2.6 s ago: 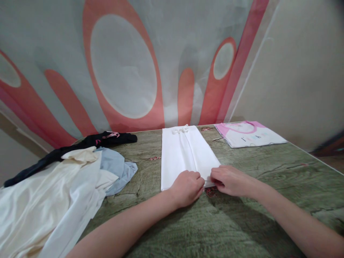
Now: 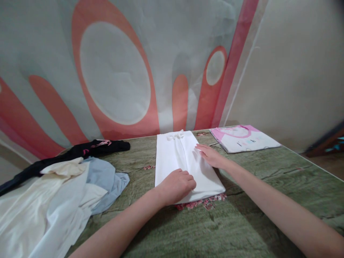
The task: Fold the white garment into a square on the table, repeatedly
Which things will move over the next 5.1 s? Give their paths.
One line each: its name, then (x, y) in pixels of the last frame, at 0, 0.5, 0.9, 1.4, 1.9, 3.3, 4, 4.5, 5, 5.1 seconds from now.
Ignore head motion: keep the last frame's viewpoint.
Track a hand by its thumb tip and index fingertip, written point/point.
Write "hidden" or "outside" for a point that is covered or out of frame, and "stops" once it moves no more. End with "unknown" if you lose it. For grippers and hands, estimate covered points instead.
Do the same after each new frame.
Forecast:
left hand: (191, 188)/(190, 190) (189, 164)/(188, 161) (187, 153)/(183, 147) (183, 155)/(181, 147) (184, 155)/(184, 146) (192, 159)/(186, 150) (191, 159)/(188, 150) (192, 160)/(188, 150) (162, 174)/(166, 162) (160, 175)/(162, 164)
right hand: (201, 153)/(194, 149) (204, 150)/(199, 145) (206, 148)/(200, 144) (205, 149)/(198, 145) (195, 157)/(193, 149) (179, 138)/(181, 139) (195, 162)/(193, 151) (207, 182)/(200, 167) (186, 169)/(181, 165) (184, 166)/(180, 162)

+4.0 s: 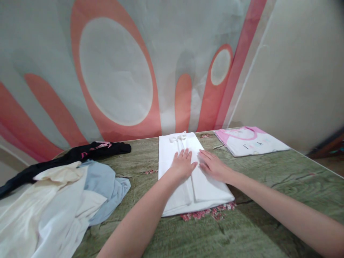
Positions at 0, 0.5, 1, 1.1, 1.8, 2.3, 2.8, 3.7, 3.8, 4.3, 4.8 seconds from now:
left hand: (197, 163)/(192, 153) (197, 164)/(193, 154) (166, 180)/(170, 167) (164, 181)/(166, 169) (164, 196)/(165, 184) (167, 218)/(170, 205) (164, 218)/(166, 212) (163, 223)/(171, 213) (163, 224)/(172, 212) (168, 226)/(174, 215) (163, 171)/(167, 164)
right hand: (201, 166)/(198, 155) (215, 189)/(207, 172) (192, 175)/(186, 170) (190, 172)/(185, 167) (187, 188)/(181, 181) (188, 187)/(187, 186) (191, 189)/(188, 188) (194, 194)/(189, 194) (194, 194)/(189, 194) (195, 195)/(190, 195) (189, 174)/(188, 177)

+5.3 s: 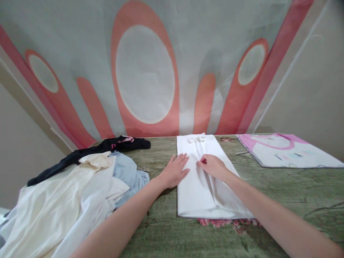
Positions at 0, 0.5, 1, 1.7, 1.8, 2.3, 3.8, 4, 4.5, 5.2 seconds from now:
white garment: (206, 171) (207, 172) (207, 171) (207, 170) (207, 170) (208, 171) (209, 172) (209, 173) (213, 183) (211, 169)
left hand: (190, 171)/(190, 159) (189, 174)/(188, 160) (192, 179)/(193, 166) (209, 202)/(213, 185) (209, 202)/(213, 185) (213, 207)/(221, 193) (184, 201)/(192, 196) (188, 208)/(196, 204) (181, 234)/(200, 232) (186, 163)/(193, 166)
right hand: (199, 162)/(203, 165) (202, 164)/(204, 163) (204, 164)/(203, 166) (220, 192)/(219, 195) (223, 192)/(218, 194) (240, 213)/(221, 215) (266, 199)/(244, 195) (258, 207)/(239, 202) (275, 229)/(257, 227) (247, 171)/(240, 169)

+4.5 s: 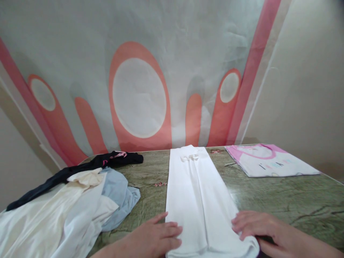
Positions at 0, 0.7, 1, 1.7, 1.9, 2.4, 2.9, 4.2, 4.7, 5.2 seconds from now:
white garment: (199, 196) (198, 182) (196, 176) (196, 177) (196, 176) (196, 176) (196, 175) (190, 177) (194, 176) (194, 176)
left hand: (168, 253)/(186, 250) (174, 177)/(181, 180) (175, 167)/(179, 168) (175, 175)/(171, 163) (172, 176)/(171, 163) (174, 178)/(173, 163) (201, 220)/(204, 198) (185, 205)/(191, 189) (217, 211)/(208, 200) (214, 205)/(205, 203)
right hand: (257, 241)/(241, 239) (231, 183)/(225, 181) (219, 171)/(215, 169) (218, 173)/(218, 165) (217, 173)/(217, 165) (218, 173)/(218, 164) (221, 173)/(219, 165) (206, 166)/(208, 167) (214, 168)/(214, 169) (209, 188)/(208, 182)

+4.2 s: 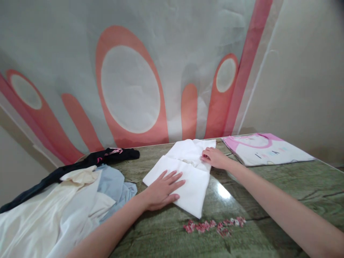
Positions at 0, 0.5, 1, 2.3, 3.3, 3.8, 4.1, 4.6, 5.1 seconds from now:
white garment: (185, 171) (189, 169) (189, 169) (188, 172) (196, 176) (205, 174) (205, 174) (201, 173) (193, 170)
left hand: (180, 198)/(186, 182) (211, 202)/(203, 192) (208, 196)/(200, 195) (161, 162)/(163, 157) (165, 187)/(162, 174) (170, 171)/(171, 167) (172, 161)/(178, 158) (180, 157)/(181, 156) (172, 175)/(167, 174)
right hand: (202, 158)/(204, 159) (210, 160)/(210, 161) (204, 180)/(204, 174) (208, 178)/(201, 170) (217, 162)/(215, 159) (221, 157)/(221, 156) (217, 157)/(218, 154) (195, 204)/(187, 184) (224, 180)/(213, 169)

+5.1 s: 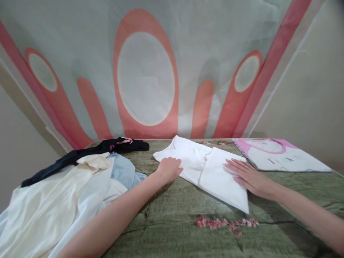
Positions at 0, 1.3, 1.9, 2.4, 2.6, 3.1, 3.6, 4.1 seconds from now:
white garment: (205, 167) (205, 163) (205, 163) (205, 163) (205, 163) (209, 170) (208, 171) (209, 174)
left hand: (183, 169)/(178, 167) (209, 185)/(209, 185) (208, 190)/(213, 188) (204, 186)/(208, 185) (204, 185)/(207, 184) (203, 190)/(200, 188) (214, 203)/(214, 180) (206, 185)/(201, 167)
right hand: (236, 180)/(226, 168) (235, 199)/(223, 189) (235, 204)/(223, 190) (236, 206)/(224, 189) (242, 202)/(226, 193) (236, 221)/(222, 213) (235, 199)/(226, 179) (234, 203)/(226, 183)

